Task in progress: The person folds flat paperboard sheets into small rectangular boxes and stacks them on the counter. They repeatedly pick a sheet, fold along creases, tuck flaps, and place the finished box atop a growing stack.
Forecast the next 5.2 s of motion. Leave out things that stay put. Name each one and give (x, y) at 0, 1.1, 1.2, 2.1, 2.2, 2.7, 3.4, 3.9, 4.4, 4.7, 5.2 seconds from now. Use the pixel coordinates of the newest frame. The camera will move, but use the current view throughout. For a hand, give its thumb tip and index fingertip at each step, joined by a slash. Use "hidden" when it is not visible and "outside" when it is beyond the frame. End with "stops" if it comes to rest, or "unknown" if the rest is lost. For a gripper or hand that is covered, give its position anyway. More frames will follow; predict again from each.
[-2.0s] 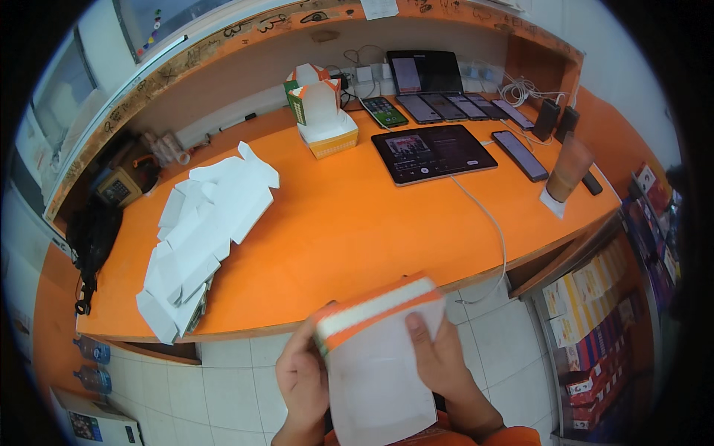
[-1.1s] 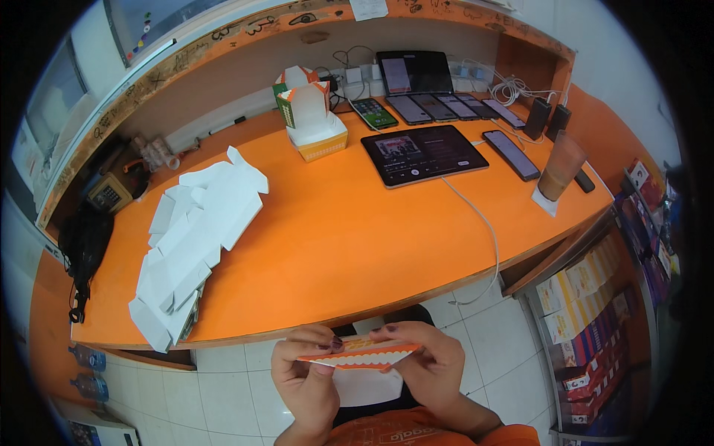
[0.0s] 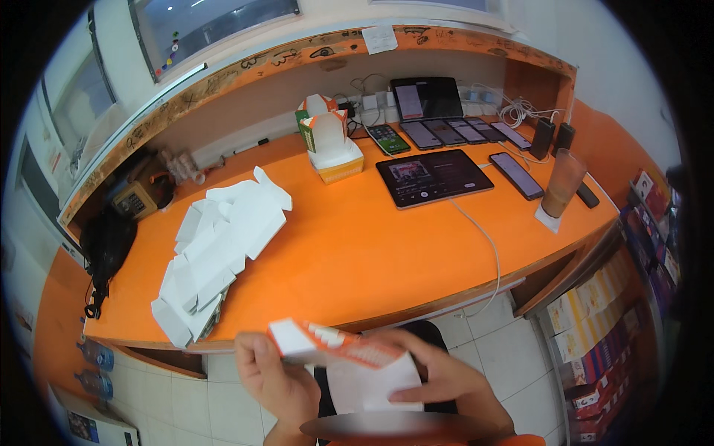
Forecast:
printed paperboard clamshell box: (355, 366) (326, 334) (338, 255) (341, 127) (335, 136) (334, 145) (325, 179) (330, 175) (332, 176) (328, 170) (319, 164)
stack of nested paperboard boxes: (332, 151) (332, 151) (332, 151) (332, 151) (338, 158) (340, 168) (337, 192) (334, 191) (334, 198) (332, 200) (325, 198)
left hand: (251, 334)/(272, 344) (247, 253)/(261, 269) (264, 165)/(275, 170) (317, 132)/(291, 135) (316, 135)/(305, 137) (310, 135)/(315, 132) (299, 154)/(297, 161) (311, 157)/(314, 169) (316, 165)/(314, 175) (307, 140)/(307, 149) (308, 124)/(300, 130)
right hand: (388, 399)/(371, 344) (385, 392)/(377, 354) (390, 286)/(380, 264) (347, 128)/(353, 127) (349, 131)/(356, 127) (357, 150)/(363, 140) (348, 173)/(347, 158) (350, 157)/(339, 142) (350, 157)/(342, 145) (351, 158)/(341, 143) (346, 161)/(331, 142)

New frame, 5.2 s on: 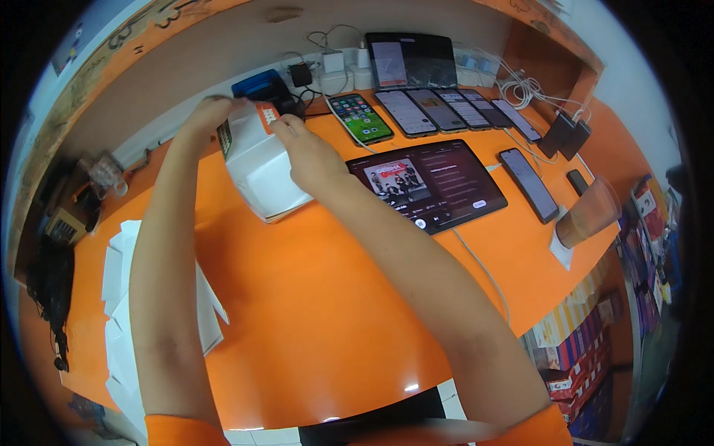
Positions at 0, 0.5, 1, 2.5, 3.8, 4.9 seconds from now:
printed paperboard clamshell box: (148, 312) (148, 312) (143, 331) (68, 319) (247, 428) outside
stack of nested paperboard boxes: (272, 215) (293, 209) (295, 225) stops
left hand: (244, 101)/(234, 108) (219, 366)/(197, 346) (172, 354)/(164, 346) (111, 359)/(105, 359) (368, 432)/(364, 418) (357, 441)/(370, 423)
right hand: (299, 155)/(276, 129) (308, 159)/(293, 122) (330, 382)/(314, 371) (198, 367)/(184, 332) (367, 440)/outside outside

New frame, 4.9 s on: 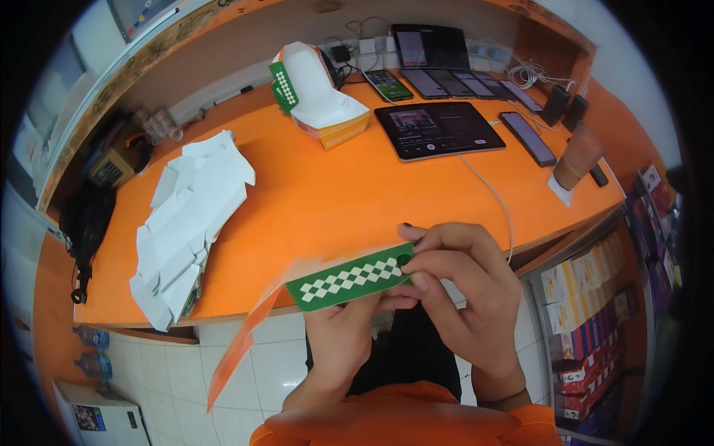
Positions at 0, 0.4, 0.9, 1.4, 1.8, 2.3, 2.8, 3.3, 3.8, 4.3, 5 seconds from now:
printed paperboard clamshell box: (307, 292) (294, 297) (304, 257) (292, 207) (330, 227) (279, 243) (327, 275) (329, 280) (322, 300) (329, 284) (324, 280)
left hand: (372, 275)/(386, 256) (386, 297)/(382, 284) (344, 326)/(311, 265) (371, 294)/(367, 266) (405, 289)/(393, 261) (322, 280)/(326, 262) (331, 267)/(338, 248) (358, 299)/(347, 275) (377, 315)/(363, 279) (319, 292)/(314, 260) (332, 289)/(321, 276)
right hand: (420, 271)/(415, 268) (407, 285)/(406, 277) (402, 322)/(400, 306) (351, 318)/(372, 217) (390, 282)/(400, 234) (390, 285)/(397, 265) (359, 268)/(376, 265) (363, 283)/(376, 276) (383, 324)/(380, 302) (364, 316)/(357, 272) (355, 289)/(357, 275)

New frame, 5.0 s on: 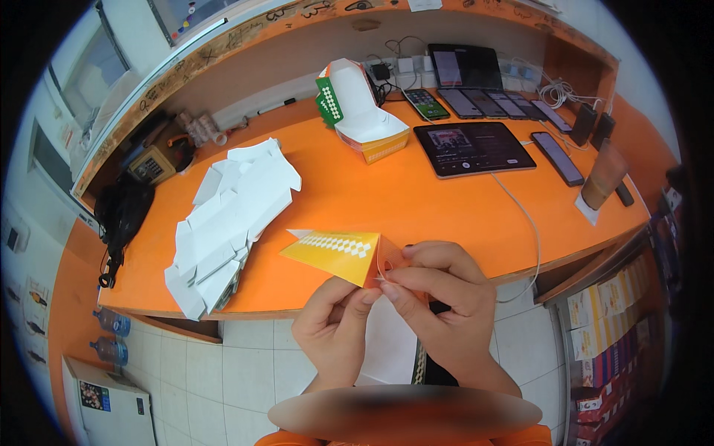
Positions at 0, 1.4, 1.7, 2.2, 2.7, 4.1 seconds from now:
printed paperboard clamshell box: (363, 279) (342, 294) (345, 277) (330, 278) (331, 295) (336, 289)
left hand: (369, 289)/(360, 276) (403, 287)/(410, 293) (409, 293)/(412, 282) (409, 306)/(397, 284) (415, 332)/(403, 297) (335, 291)/(343, 261)
right hand: (390, 289)/(393, 275) (449, 284)/(443, 264) (440, 282)/(434, 270) (419, 294)/(415, 286) (417, 336)/(419, 329) (396, 297)/(393, 283)

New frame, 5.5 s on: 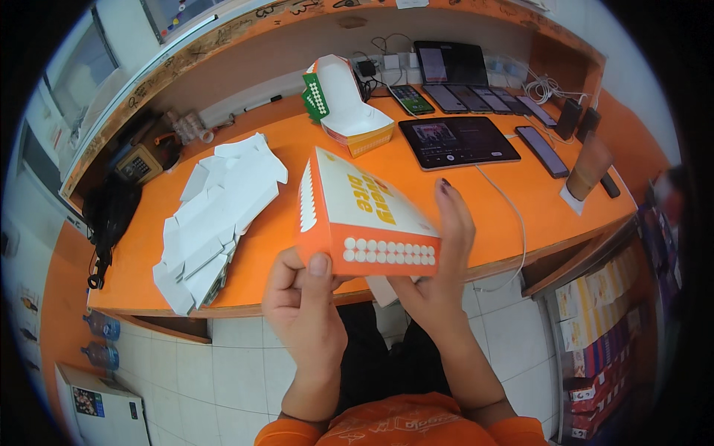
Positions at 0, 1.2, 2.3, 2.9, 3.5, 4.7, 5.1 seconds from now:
printed paperboard clamshell box: (363, 221) (345, 255) (332, 252) (381, 282) (387, 303) (342, 244) (343, 262)
left hand: (315, 258)/(324, 250) (379, 270)/(363, 259) (383, 279)/(382, 250) (320, 249)/(343, 226) (337, 261)/(329, 253) (228, 177)/(251, 188) (228, 174)/(258, 170)
right hand: (385, 251)/(436, 192) (397, 264)/(399, 252) (392, 260)/(393, 239) (431, 280)/(440, 243) (412, 272)/(419, 243) (416, 294)/(396, 220) (407, 349)/(389, 253)

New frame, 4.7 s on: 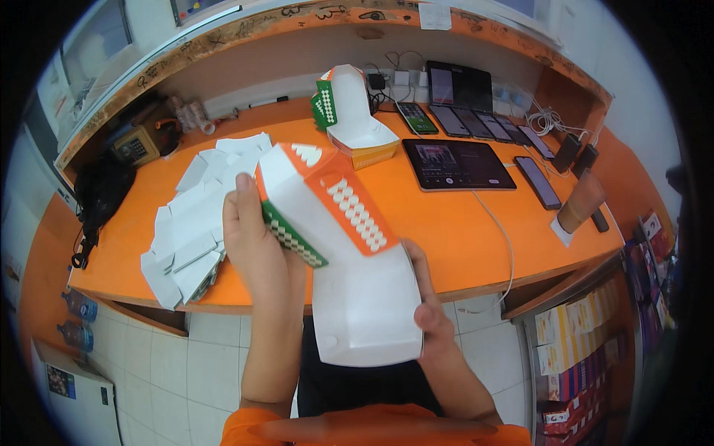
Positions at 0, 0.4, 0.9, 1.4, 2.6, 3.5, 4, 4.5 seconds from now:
printed paperboard clamshell box: (344, 256) (343, 272) (374, 280) (368, 90) (345, 145) (358, 147) (353, 123) (353, 123)
stack of nested paperboard boxes: (370, 155) (370, 155) (370, 155) hidden (359, 183) (371, 177) (365, 168) (365, 168)
flat white paperboard sheet: (201, 214) (201, 214) (201, 214) (201, 214) (201, 214) (201, 214) (182, 217) (215, 208)
left hand: (238, 176)/(258, 190) (237, 172)/(267, 172) (348, 180)/(375, 202) (311, 12)/(316, 33) (304, 133)/(297, 111) (336, 130)/(328, 123) (259, 209)/(248, 203) (221, 212)/(216, 205)
right hand: (411, 311)/(395, 237) (398, 363)/(385, 269) (410, 360)/(363, 290) (409, 105)/(403, 114) (379, 147)/(367, 126) (385, 150)/(367, 126) (382, 130)/(399, 105) (352, 266)/(346, 264)

